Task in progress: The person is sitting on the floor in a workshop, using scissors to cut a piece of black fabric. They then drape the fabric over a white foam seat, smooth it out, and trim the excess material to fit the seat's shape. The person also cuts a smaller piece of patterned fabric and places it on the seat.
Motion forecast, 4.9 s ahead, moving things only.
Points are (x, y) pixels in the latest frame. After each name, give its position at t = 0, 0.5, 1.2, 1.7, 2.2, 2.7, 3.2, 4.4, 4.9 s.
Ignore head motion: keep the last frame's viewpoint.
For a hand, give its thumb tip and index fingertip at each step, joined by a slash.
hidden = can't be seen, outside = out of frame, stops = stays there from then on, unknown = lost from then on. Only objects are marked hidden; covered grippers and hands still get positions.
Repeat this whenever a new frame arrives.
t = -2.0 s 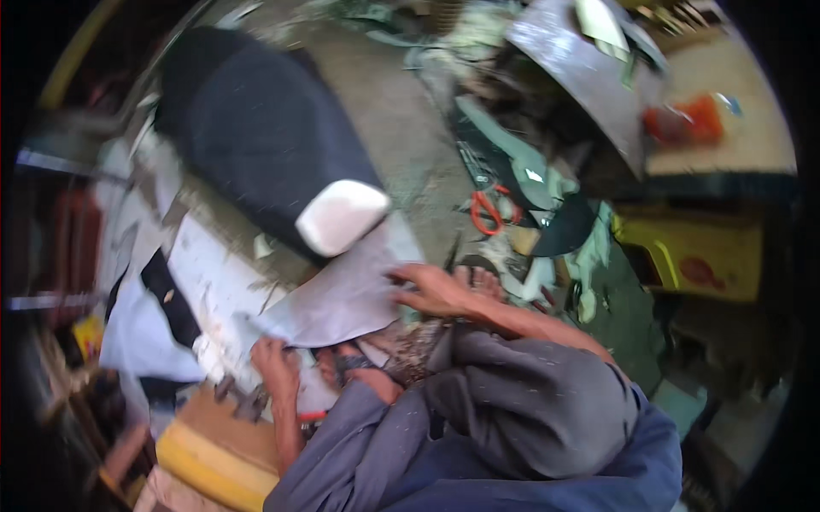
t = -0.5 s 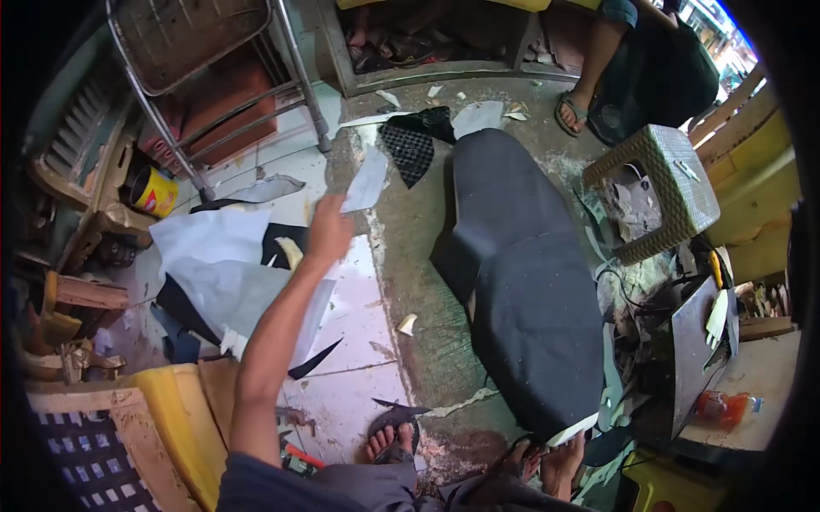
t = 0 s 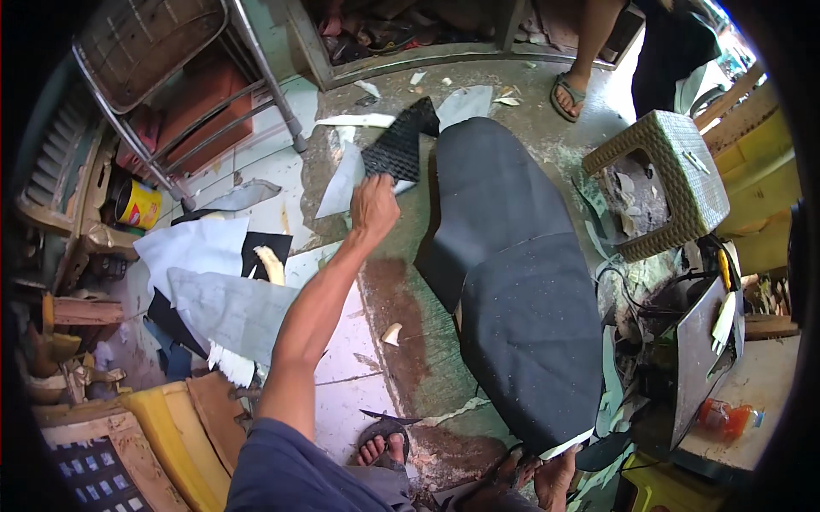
foam motorcycle seat with black cover: (519, 284) (516, 288) (516, 260) (512, 236) stops
large black fabric sheet with grey backing: (233, 314) (233, 314) (232, 312) (374, 416) (473, 456) (458, 360) (442, 402) (379, 372) (383, 369)
black quilted fabric patch: (400, 145) (435, 139) (495, 134) stops
left hand: (387, 192)/(389, 192) (390, 105)/(386, 99) (300, 334)/(285, 315) (454, 436)/(462, 430) (460, 363)/(467, 350) (385, 414)/(389, 407) (380, 428)/(381, 424) (335, 387)/(333, 381) (345, 376)/(342, 369)
right hand: (577, 446)/(561, 432) (581, 439)/(563, 425) (584, 404)/(573, 391) (492, 428)/(520, 394) (582, 383)/(577, 357) (469, 428)/(469, 420) (462, 438)/(460, 429) (524, 420)/(523, 412) (560, 412)/(578, 397)

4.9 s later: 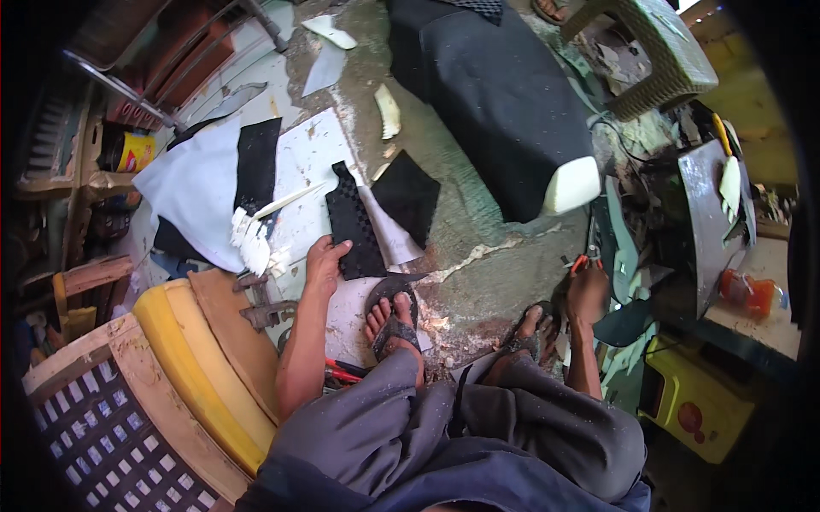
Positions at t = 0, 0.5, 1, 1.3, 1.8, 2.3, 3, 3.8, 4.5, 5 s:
orange-handled scissors: (588, 256) (603, 329) hidden (677, 410) (497, 317) hidden hidden hidden (430, 322) (422, 292)
left hand: (349, 241)/(346, 237) (361, 270)/(367, 257) (359, 237)/(366, 241) (339, 218)/(343, 227) (338, 235)/(331, 238) (352, 198)/(346, 197) (371, 204)/(369, 203) (336, 182)/(341, 155) (355, 253)/(351, 250) (353, 267)/(365, 263)
right hand: (577, 275)/(593, 260) (603, 327)/(614, 326) unknown

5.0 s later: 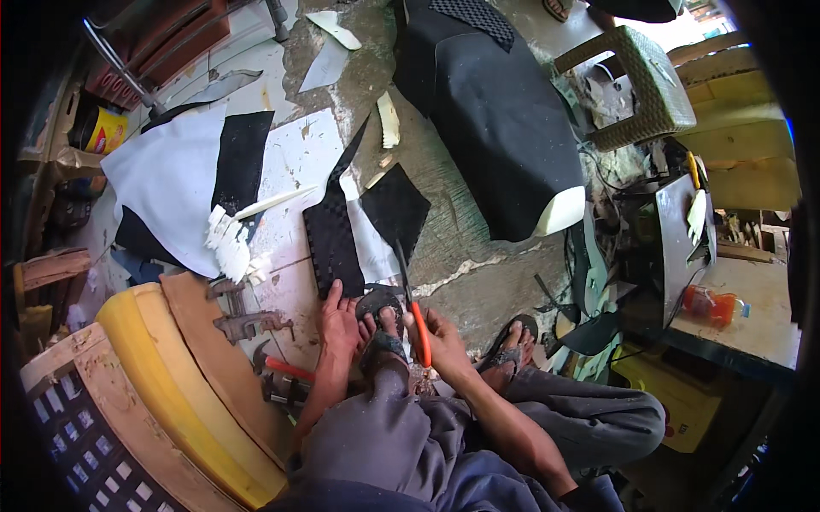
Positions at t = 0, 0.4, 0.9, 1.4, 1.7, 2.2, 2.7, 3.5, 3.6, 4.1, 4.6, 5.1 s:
orange-handled scissors: (414, 308) (398, 330) (383, 322) (379, 322) (380, 319) (367, 303) (363, 288) (357, 274) (353, 268) (355, 257) (359, 243) (358, 248)
large black fabric sheet with grey backing: (365, 233) (368, 232) (364, 235) (362, 237) (366, 237) (362, 238) (367, 240) (367, 238) (366, 238) (367, 233) (365, 225) (347, 226)
left hand: (334, 280)/(343, 276) (346, 279)/(329, 276) (345, 284)/(322, 284) (345, 285)/(318, 286) (350, 285)/(322, 285) (347, 290)/(321, 287) (348, 292)/(325, 289) (347, 298)/(323, 292) (347, 299)/(323, 293) (339, 303)/(318, 294) (331, 307)/(309, 295) (291, 229)/(273, 214)
right hand: (406, 317)/(409, 326) (389, 337)/(399, 344) (371, 326)/(384, 330) (368, 327)/(376, 328) (371, 325)/(377, 326) (356, 306)/(371, 317) (351, 292)/(359, 306) (343, 278)/(361, 296) (342, 273)/(359, 292) (348, 261)/(361, 279) (356, 249)/(376, 262) (357, 258)/(371, 263)

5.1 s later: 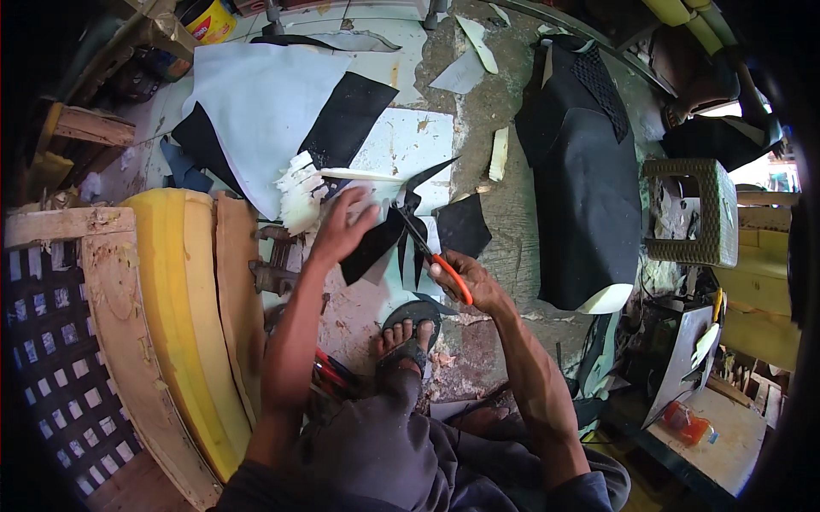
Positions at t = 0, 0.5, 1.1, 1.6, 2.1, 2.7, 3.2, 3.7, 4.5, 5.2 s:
orange-handled scissors: (433, 257) (452, 250) (453, 249) (469, 258) (476, 264) (473, 272) (469, 276) (565, 308) (566, 346) (565, 369)
large black fabric sheet with grey backing: (432, 233) (446, 220) (444, 213) (441, 213) (445, 224) (457, 226) (445, 223) (427, 214) (283, 105) (283, 105)
black checkered fabric strip: hidden hidden hidden hidden hidden hidden (390, 259) (370, 229) (492, 232) (496, 259)
left hand: (376, 210)/(361, 186) (422, 206)/(425, 196) (431, 213)/(430, 175) (423, 225)/(428, 203) (424, 234)/(428, 205) (427, 236)/(437, 210) (416, 248)/(421, 239) (404, 225)/(399, 215) (479, 194)/(477, 188) (469, 226)/(468, 211)
right hand: (431, 267)/(436, 275) (442, 264)/(450, 273) (437, 264)/(446, 264) (457, 279)/(467, 267) (467, 286)/(480, 273) (463, 292)/(479, 272) (460, 293)/(477, 278) (558, 322)/(574, 313) (542, 310)/(587, 243) (520, 276)/(521, 265)

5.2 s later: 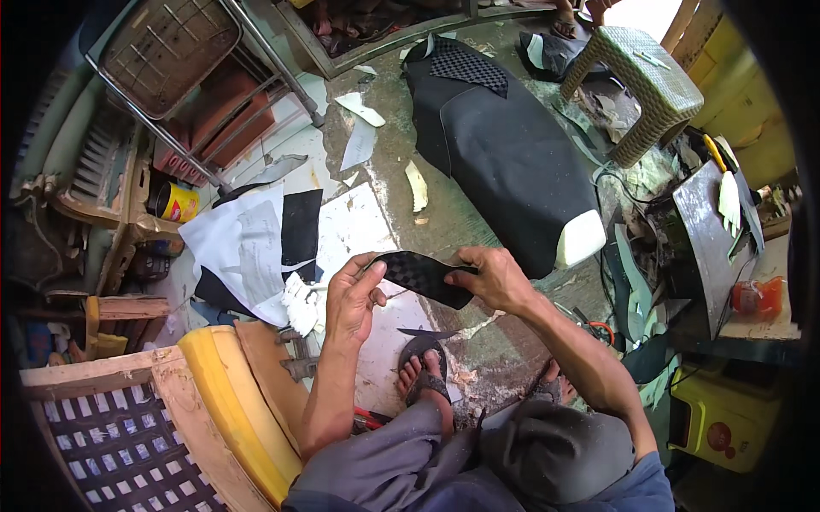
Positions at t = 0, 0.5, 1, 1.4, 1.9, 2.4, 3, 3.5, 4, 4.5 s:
orange-handled scissors: (592, 330) (592, 330) (592, 330) (592, 330) (591, 328) (578, 327) (520, 311) stops
black checkered fabric strip: (423, 276) (425, 265) (447, 280) (460, 281) stops
left hand: (381, 265)/(380, 255) (386, 270)/(385, 258) (413, 303)/(419, 295) (427, 307)/(432, 298) (481, 284)/(477, 255) (483, 288)/(473, 257) (487, 288)/(474, 256) (491, 288)/(481, 269) (489, 289)/(489, 279) (488, 290)/(489, 281)
right hand: (452, 278)/(455, 268) (464, 268)/(468, 256) (481, 285)/(479, 279) (504, 293)/(495, 279) (574, 335)/(578, 315) (583, 347)/(593, 326) (520, 321)/(535, 313) (518, 321)/(532, 318) (516, 318)/(526, 322) (511, 316)/(527, 321)

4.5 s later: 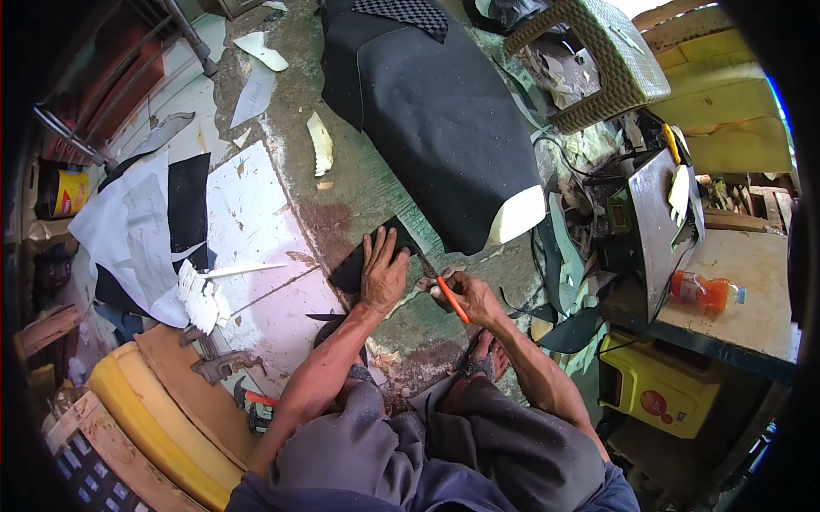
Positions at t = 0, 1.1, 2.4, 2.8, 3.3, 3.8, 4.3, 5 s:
orange-handled scissors: (439, 280) (423, 266) (525, 316) stops
foam motorcycle seat with black cover: (433, 128) (433, 128) (433, 128) (433, 128) (433, 128) (433, 128) (397, 124) (396, 120)
black checkered fabric strip: (374, 256) (369, 259) (417, 303) (376, 285) (406, 321) (403, 323) (395, 290) (395, 290)
left hand: (403, 261)/(404, 250) (400, 268)/(402, 260) (403, 341)/(408, 334) (368, 282)/(395, 266) (385, 284)/(408, 263) (387, 290)/(414, 276) (366, 261)/(352, 239) (357, 261)/(354, 257)
right hand: (432, 292)/(449, 293) (414, 277)/(429, 281) (432, 282)/(405, 286) (411, 327)/(400, 307) (407, 315)/(412, 278) (415, 310)/(417, 294) (447, 249)/(456, 223) (451, 248)/(456, 234)

